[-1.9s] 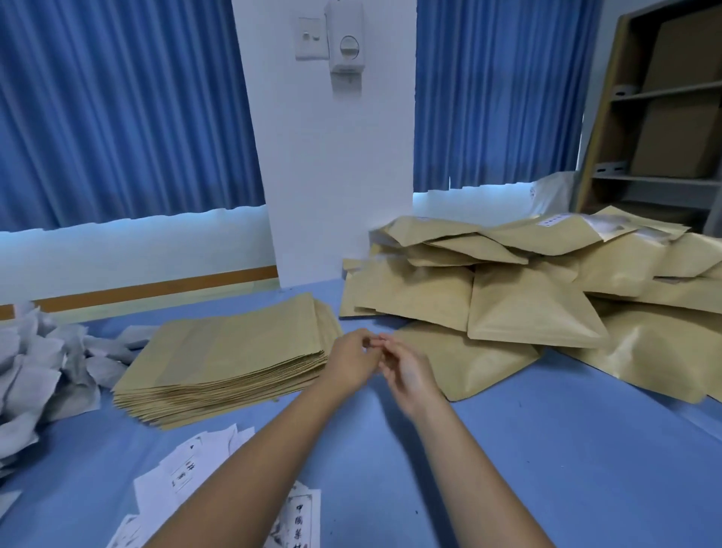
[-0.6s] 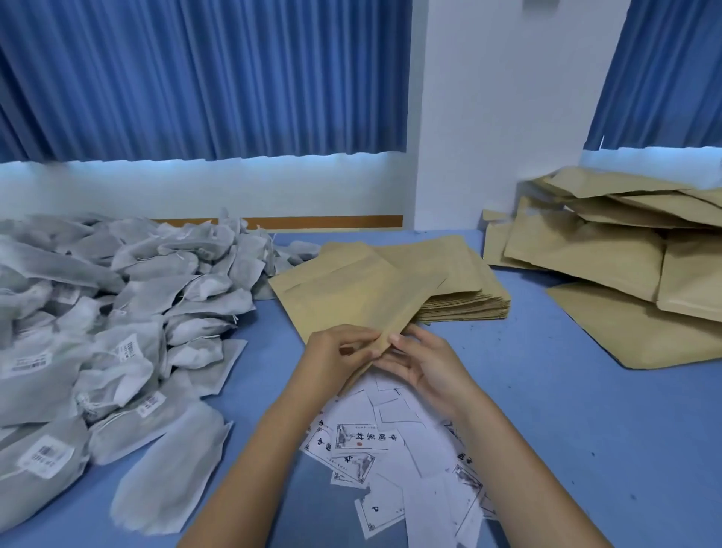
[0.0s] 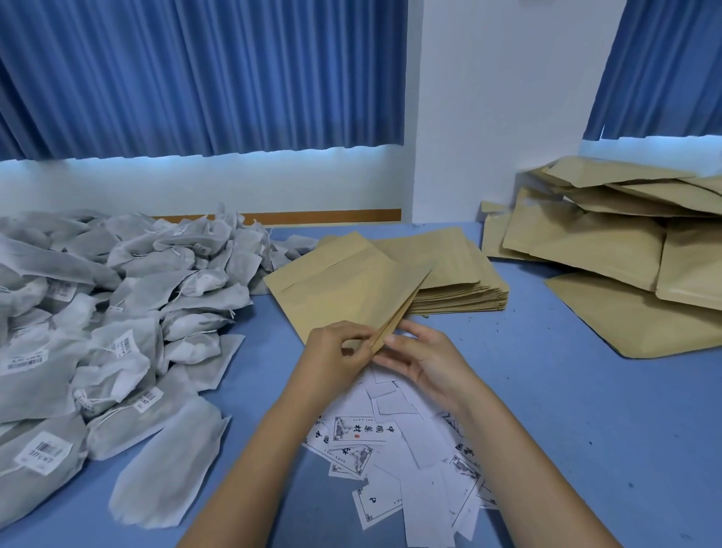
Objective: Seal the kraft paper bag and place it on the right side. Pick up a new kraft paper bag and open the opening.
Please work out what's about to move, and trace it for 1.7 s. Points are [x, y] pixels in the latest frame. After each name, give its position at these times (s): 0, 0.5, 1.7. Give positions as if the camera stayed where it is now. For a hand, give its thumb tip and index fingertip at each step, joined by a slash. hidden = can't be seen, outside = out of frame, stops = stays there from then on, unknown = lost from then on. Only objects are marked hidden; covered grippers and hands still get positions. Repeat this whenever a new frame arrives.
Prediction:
kraft paper bag: [345, 292] [355, 294] [402, 275]
bunch of small white mesh bags: [166, 436] [166, 436] [146, 427]
left hand: [371, 341]/[384, 329] [365, 333]/[368, 334] [251, 390]/[186, 364]
right hand: [383, 338]/[373, 327] [381, 333]/[374, 338] [428, 323]/[428, 320]

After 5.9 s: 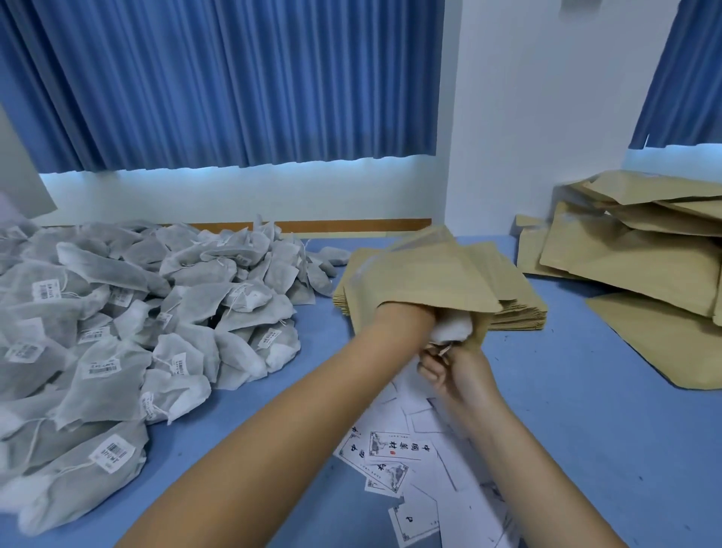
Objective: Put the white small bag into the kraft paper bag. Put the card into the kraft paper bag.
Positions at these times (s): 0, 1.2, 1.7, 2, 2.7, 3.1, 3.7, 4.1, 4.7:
kraft paper bag: [420, 282] [433, 295] [471, 292] [474, 294] [449, 298] [446, 298] [440, 304] [433, 310] [425, 317]
bunch of small white mesh bags: [449, 328] [468, 316] [485, 303] [489, 306] [474, 317] [466, 323] hidden hidden hidden
left hand: [415, 300]/[415, 301] [451, 319]/[453, 295] [470, 350]/[461, 358] [438, 376]/[416, 376] [436, 316]/[428, 295] [428, 332]/[425, 330] [444, 359]/[454, 337] [450, 382]/[459, 362] [391, 343]/[396, 352]
right hand: [434, 354]/[445, 334] [437, 357]/[443, 353] [469, 331]/[470, 329] [473, 334]/[472, 333] [447, 352]/[450, 344] [440, 353]/[447, 353] [446, 368]/[454, 360] [463, 331]/[449, 351] [455, 343]/[450, 339]

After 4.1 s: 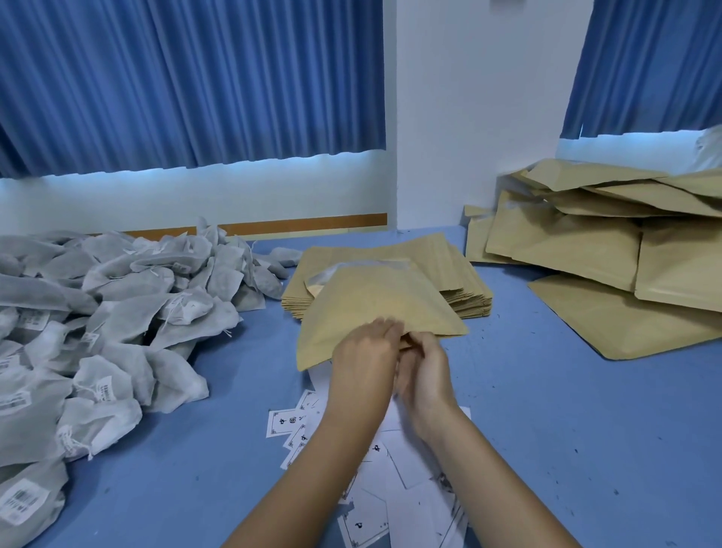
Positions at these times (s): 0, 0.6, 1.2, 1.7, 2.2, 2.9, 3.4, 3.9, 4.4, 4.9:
kraft paper bag: [376, 307] [373, 313] [368, 314] [376, 318] [384, 319] [393, 318] [391, 318] [387, 317] [390, 318] [384, 307]
left hand: [397, 378]/[404, 357] [337, 344]/[343, 353] [334, 347]/[334, 348] [346, 350]/[347, 351] [347, 352]/[348, 355] [360, 355]/[368, 367] [355, 355]/[361, 368] [353, 353]/[360, 361] [355, 354]/[360, 365] [360, 342]/[357, 335]
right hand: [406, 326]/[390, 348] [401, 338]/[397, 334] [407, 338]/[411, 346] [389, 351]/[395, 348] [384, 353]/[391, 350] [374, 356]/[376, 355] [394, 347]/[400, 345] [415, 339]/[424, 336] [442, 333]/[452, 338] [461, 338]/[456, 335]

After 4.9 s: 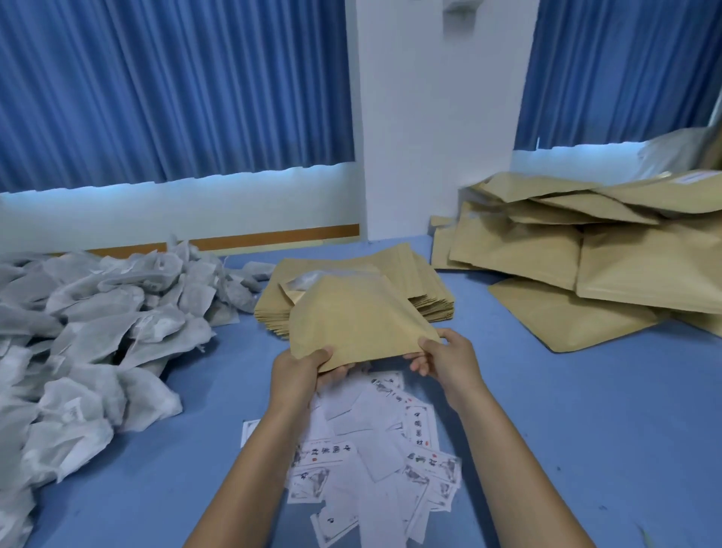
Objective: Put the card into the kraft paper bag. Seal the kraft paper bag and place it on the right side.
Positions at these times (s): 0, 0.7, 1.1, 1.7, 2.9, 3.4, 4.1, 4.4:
kraft paper bag: [355, 316] [546, 281] [545, 297] stops
kraft paper bag: [361, 262] [361, 262] [361, 262] [382, 290] [292, 319] [293, 317] [310, 315] [330, 322]
left hand: [329, 349]/[325, 343] [556, 326]/[531, 337] [434, 311]/[421, 284] [330, 342]/[364, 322] [296, 364]/[297, 362] [243, 346]/[248, 340] [260, 368]/[282, 322] [240, 332]/[220, 297]
right hand: [422, 341]/[418, 338] [653, 313]/[650, 317] [476, 342]/[470, 342] [404, 303]/[387, 303] [309, 365]/[294, 353] [317, 373]/[298, 366] [346, 353]/[335, 343] [361, 351]/[360, 344]

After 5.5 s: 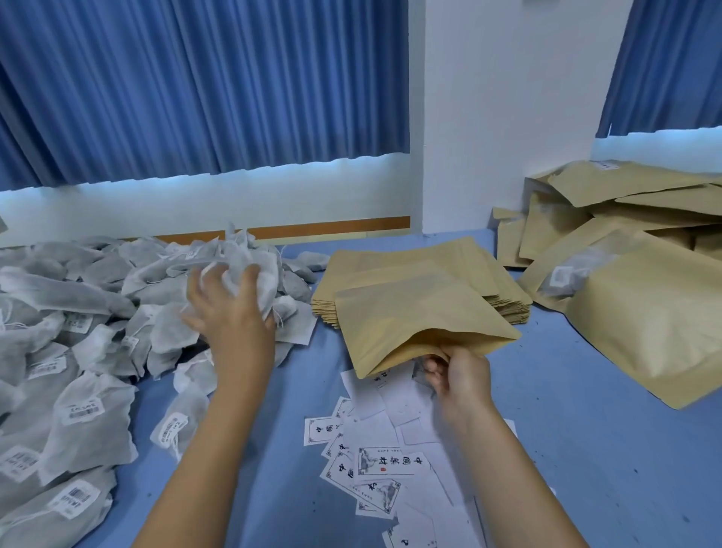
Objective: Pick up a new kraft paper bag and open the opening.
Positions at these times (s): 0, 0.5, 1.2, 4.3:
kraft paper bag: [417, 319] [419, 316] [446, 304] [418, 301]
bunch of small white mesh bags: [239, 282] [279, 309] [330, 351] [421, 430]
left hand: [259, 315]/[251, 272] [280, 332]/[288, 299] [316, 364]/[328, 331] [412, 328]/[419, 325]
right hand: [439, 356]/[438, 346] [439, 357]/[438, 343] [457, 339]/[455, 328] [426, 359]/[426, 345]

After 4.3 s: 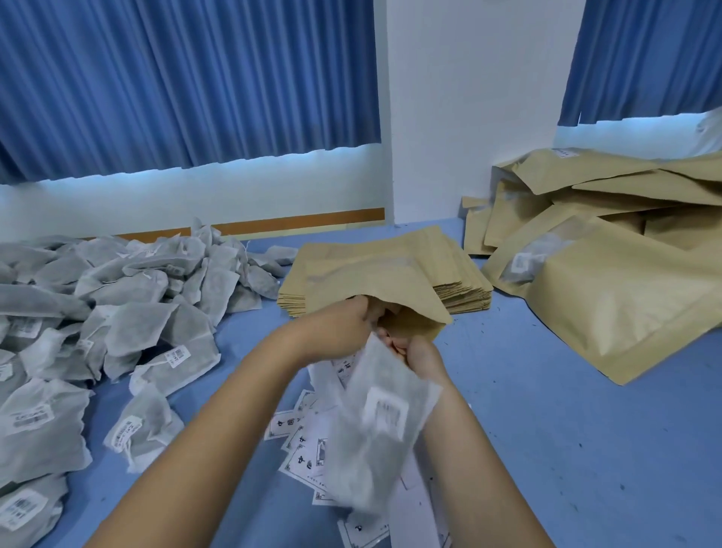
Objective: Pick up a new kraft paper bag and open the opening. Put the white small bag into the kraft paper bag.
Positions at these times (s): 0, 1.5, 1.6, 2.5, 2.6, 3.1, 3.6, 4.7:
kraft paper bag: [378, 292] hidden [368, 297] [359, 288] [360, 288] [358, 301] [357, 293] [363, 294]
bunch of small white mesh bags: [378, 418] hidden [403, 335] [374, 317] [371, 316] [359, 308] hidden [356, 296]
white printed card: [367, 450] [367, 450] [367, 450] [367, 450] [367, 450] [373, 449] [393, 318] hidden

